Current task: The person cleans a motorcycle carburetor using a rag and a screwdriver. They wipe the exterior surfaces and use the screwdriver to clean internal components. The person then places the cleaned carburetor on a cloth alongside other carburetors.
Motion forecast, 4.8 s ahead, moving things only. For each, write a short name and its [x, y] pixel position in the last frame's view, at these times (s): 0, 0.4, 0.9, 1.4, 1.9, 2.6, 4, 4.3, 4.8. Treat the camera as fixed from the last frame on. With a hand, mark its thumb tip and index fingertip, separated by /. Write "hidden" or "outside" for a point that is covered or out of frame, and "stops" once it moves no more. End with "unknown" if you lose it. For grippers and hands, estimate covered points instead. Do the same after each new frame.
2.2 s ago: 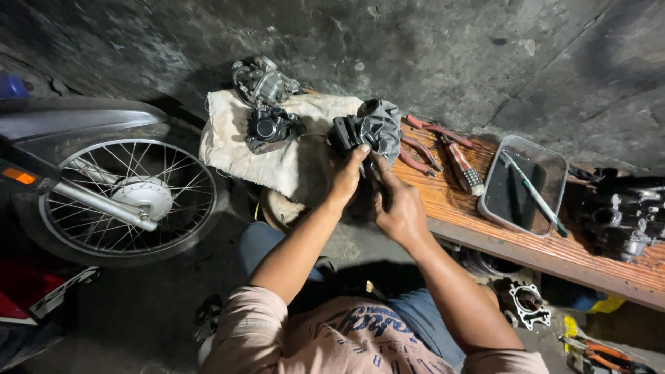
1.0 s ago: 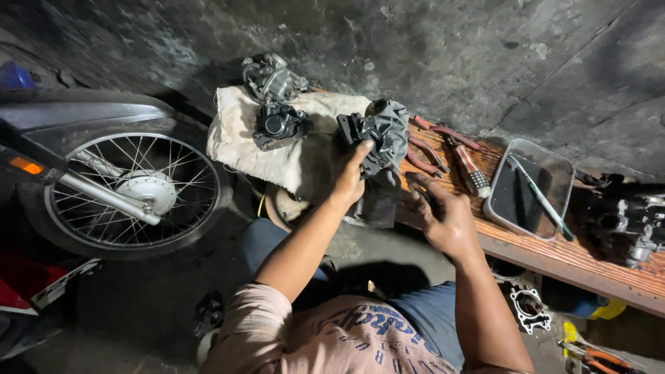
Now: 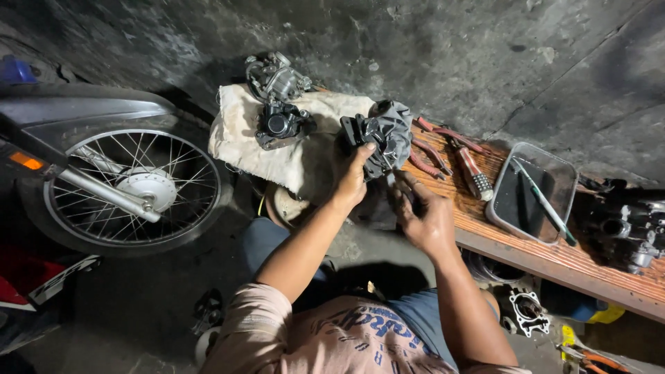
black metal brake caliper: [362, 136] [358, 138] [360, 134] [361, 138] [365, 140] [364, 142] [388, 156] stops
grey rag: [392, 132] [390, 133] [391, 135] [391, 130] [392, 130] [394, 134] [375, 211] stops
grey-handled screwdriver: [400, 182] [399, 185] [409, 189] [389, 181] [388, 186] [389, 187] [451, 174] stops
left hand: [382, 141]/[370, 133] [376, 146]/[367, 141] [381, 144]/[370, 136] [373, 147]/[369, 147] [387, 147]/[373, 148] [391, 147]/[369, 136] [394, 138]/[390, 131] [394, 146]/[386, 143] [403, 148]/[380, 139]
right hand: [399, 197]/[398, 177] [403, 205]/[396, 178] [408, 210]/[405, 194] [392, 189]/[390, 166] [388, 201]/[388, 171] [388, 197]/[392, 168] [383, 197]/[405, 128] [382, 198]/[406, 128] [387, 196]/[409, 134]

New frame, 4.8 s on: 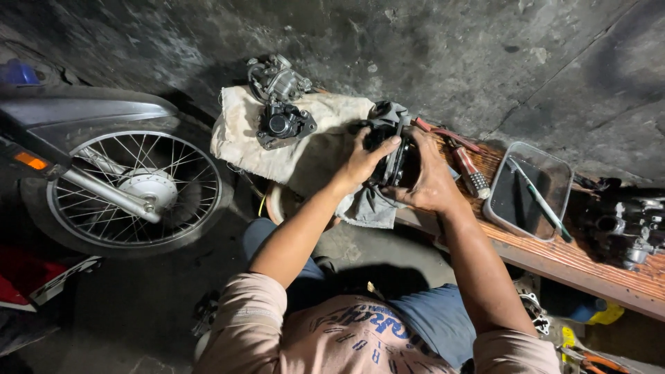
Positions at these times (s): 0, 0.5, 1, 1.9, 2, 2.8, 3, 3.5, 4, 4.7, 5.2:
black metal brake caliper: [390, 156] [390, 158] [394, 159] [390, 156] [390, 156] [392, 149] [388, 147] [380, 131] [379, 137] stops
grey-handled screwdriver: [451, 171] [451, 171] [451, 171] hidden hidden hidden hidden [412, 178] [407, 178] stops
left hand: [404, 146]/[381, 139] [412, 139]/[402, 138] [409, 143]/[393, 142] [409, 141]/[394, 145] [408, 140]/[392, 144] [406, 149]/[378, 143] [400, 148]/[375, 145] [396, 128]/[356, 123] [397, 129]/[361, 127] [395, 130]/[382, 127] [394, 127]/[380, 123]
right hand: [388, 193]/[409, 132] [390, 196]/[409, 140] [389, 196]/[410, 140] [402, 184]/[410, 155] [403, 184]/[412, 155] [430, 173]/[445, 158] [422, 169]/[451, 154] [414, 194]/[422, 175] [400, 196]/[411, 172] [389, 193]/[402, 182] [398, 184]/[406, 177]

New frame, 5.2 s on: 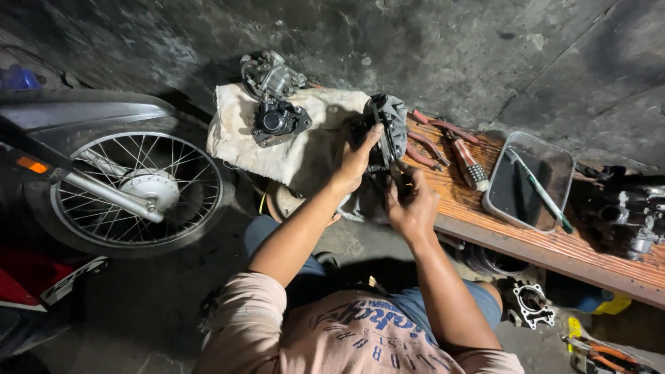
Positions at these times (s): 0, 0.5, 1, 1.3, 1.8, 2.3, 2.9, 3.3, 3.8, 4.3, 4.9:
black metal brake caliper: [375, 134] [374, 135] [374, 136] [372, 135] [372, 134] [365, 133] [344, 100] [321, 81] [314, 79] [318, 84] [318, 84]
grey rag: [394, 135] [394, 135] [394, 135] [394, 135] [394, 135] [394, 135] [394, 135] [394, 135] [394, 135] [365, 190] [386, 156]
grey-handled screwdriver: [396, 170] [399, 171] [397, 170] [402, 170] [449, 134] [454, 154] stops
left hand: [386, 121]/[373, 117] [390, 123]/[376, 119] [386, 117]/[371, 120] [378, 119]/[366, 125] [378, 124]/[367, 125] [384, 133]/[344, 129] [347, 129]/[324, 89] [321, 109]/[309, 72] [314, 93]/[302, 73] [377, 137]/[384, 115] [391, 130]/[397, 122]
right hand: [392, 179]/[399, 171] [393, 180]/[401, 177] [391, 185]/[401, 179] [402, 184]/[407, 169] [418, 162]/[445, 143] [378, 159]/[391, 135] [361, 100]/[355, 99] [330, 84]/[324, 83] [345, 82]/[354, 86] [377, 143]/[378, 128] [413, 164]/[418, 149]

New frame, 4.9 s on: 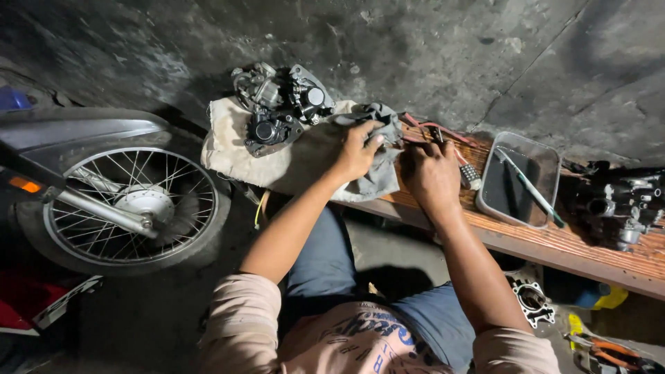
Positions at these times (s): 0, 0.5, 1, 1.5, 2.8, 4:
grey rag: [378, 161] [366, 140] [377, 140] [372, 134] stops
silver carburetor: hidden hidden outside outside outside [654, 118]
left hand: [381, 136]/[387, 128] [349, 131]/[345, 116] [392, 130]/[380, 113] [480, 185]/[481, 180] outside/[663, 163] [606, 138]/[604, 110]
right hand: [405, 168]/[408, 153] [413, 159]/[416, 151] [421, 161]/[426, 148] [499, 210]/[501, 204] outside [629, 144]/outside

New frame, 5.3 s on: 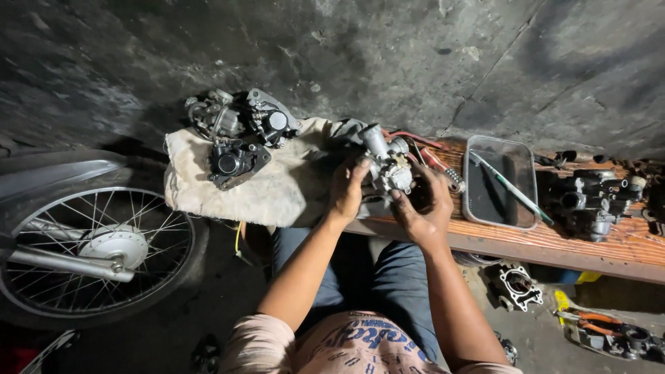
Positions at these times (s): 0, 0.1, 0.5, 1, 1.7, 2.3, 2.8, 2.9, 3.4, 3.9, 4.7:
silver carburetor: [387, 164] [387, 164] [387, 163] [386, 167] [389, 161] [393, 156] [396, 157] [397, 155] [401, 153] [397, 153] [404, 154]
left hand: [367, 158]/[369, 149] [368, 155]/[370, 153] [372, 155]/[371, 159] [391, 165]/[376, 159] [396, 169]/[380, 157] [398, 188]/[378, 152] [403, 190]/[375, 148] [405, 187]/[384, 143] [397, 184]/[386, 140] [395, 183]/[383, 141] [406, 188]/[394, 145]
right hand: [394, 189]/[418, 161] [389, 191]/[411, 166] [392, 188]/[411, 166] [391, 187]/[411, 166] [397, 186]/[415, 166] [404, 185]/[427, 161] [411, 187]/[422, 161] [413, 184]/[423, 156] [404, 188]/[418, 163] [400, 186]/[416, 164] [409, 186]/[423, 164]

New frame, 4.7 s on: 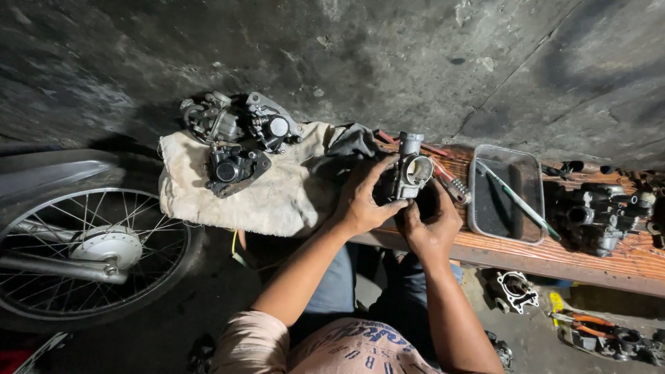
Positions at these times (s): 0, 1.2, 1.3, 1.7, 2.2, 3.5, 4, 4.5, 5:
grey-handled screwdriver: hidden [436, 189] [436, 189] [437, 191] [478, 198] [441, 218] [449, 221] stops
silver carburetor: [410, 169] [404, 168] [405, 168] [404, 168] [401, 171] [387, 156] [381, 151] [386, 160] [383, 162]
left hand: [411, 202]/[400, 159] [403, 196]/[387, 152] [405, 198]/[388, 149] [406, 202]/[386, 149] [395, 199]/[388, 158] [401, 180]/[371, 134] [382, 152]/[371, 127] [379, 143]/[384, 154] [365, 151]/[378, 160]
right hand: [414, 200]/[429, 178] [472, 185]/[478, 172] [454, 197]/[457, 188] [469, 209]/[466, 205] [478, 201]/[493, 200] [430, 214]/[436, 207] stops

